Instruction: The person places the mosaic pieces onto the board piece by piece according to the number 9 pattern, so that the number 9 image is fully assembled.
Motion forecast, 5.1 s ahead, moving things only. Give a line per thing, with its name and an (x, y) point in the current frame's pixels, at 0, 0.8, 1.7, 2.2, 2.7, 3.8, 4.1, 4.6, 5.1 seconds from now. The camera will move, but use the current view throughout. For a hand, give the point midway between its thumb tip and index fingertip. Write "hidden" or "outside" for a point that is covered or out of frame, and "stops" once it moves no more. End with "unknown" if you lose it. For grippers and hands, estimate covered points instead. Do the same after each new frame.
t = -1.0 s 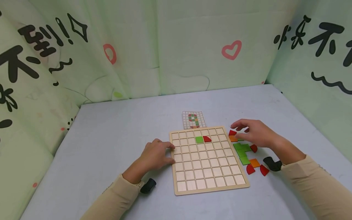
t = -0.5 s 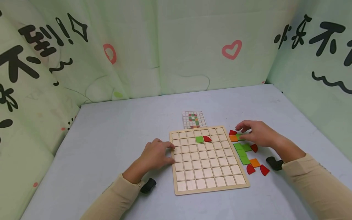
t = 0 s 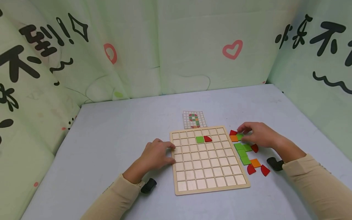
green square tile: (240, 137) (240, 137) (240, 136) (240, 135) (241, 135) (226, 132) (221, 132) (215, 133) (213, 134)
right hand: (242, 135) (242, 136) (242, 135) (242, 135) (243, 134) (228, 130) (224, 131) (219, 131) (216, 132)

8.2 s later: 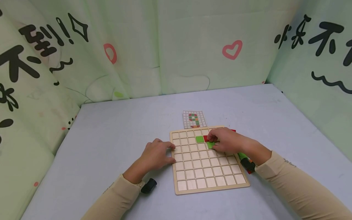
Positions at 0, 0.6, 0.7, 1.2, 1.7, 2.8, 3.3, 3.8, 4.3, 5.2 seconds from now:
right hand: (214, 144) (213, 144) (212, 144) (213, 145) (214, 144) (229, 128) (234, 128) stops

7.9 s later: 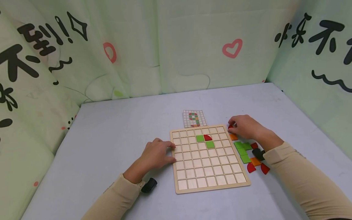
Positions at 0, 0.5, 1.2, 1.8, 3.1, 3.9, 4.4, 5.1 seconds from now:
red quarter-circle tile: (230, 127) (231, 128) (229, 127) (219, 126) (202, 133) (194, 137) (193, 138) (193, 139)
right hand: (231, 127) (233, 127) (232, 126) (222, 126) (205, 133) (199, 137) (197, 138) (197, 139)

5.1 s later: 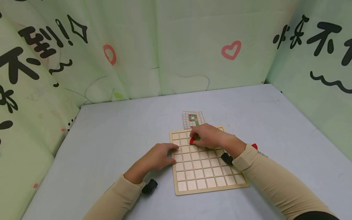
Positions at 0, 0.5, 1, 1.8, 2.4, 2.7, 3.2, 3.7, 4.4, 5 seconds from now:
right hand: (196, 141) (196, 141) (196, 142) (198, 137) (203, 133) (209, 131) (219, 130) (229, 131) (242, 137) (242, 141)

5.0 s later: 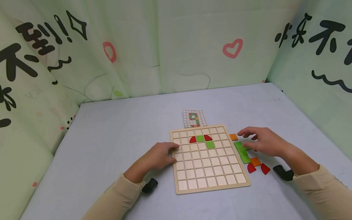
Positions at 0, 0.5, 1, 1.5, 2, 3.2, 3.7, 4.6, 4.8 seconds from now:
green square tile: (246, 147) (246, 147) (246, 147) (246, 147) (246, 147) (245, 145) (245, 144) (243, 141) (241, 140)
right hand: (243, 140) (245, 142) (245, 142) (252, 143) (254, 144) (249, 144) (248, 144) (246, 140) (245, 139)

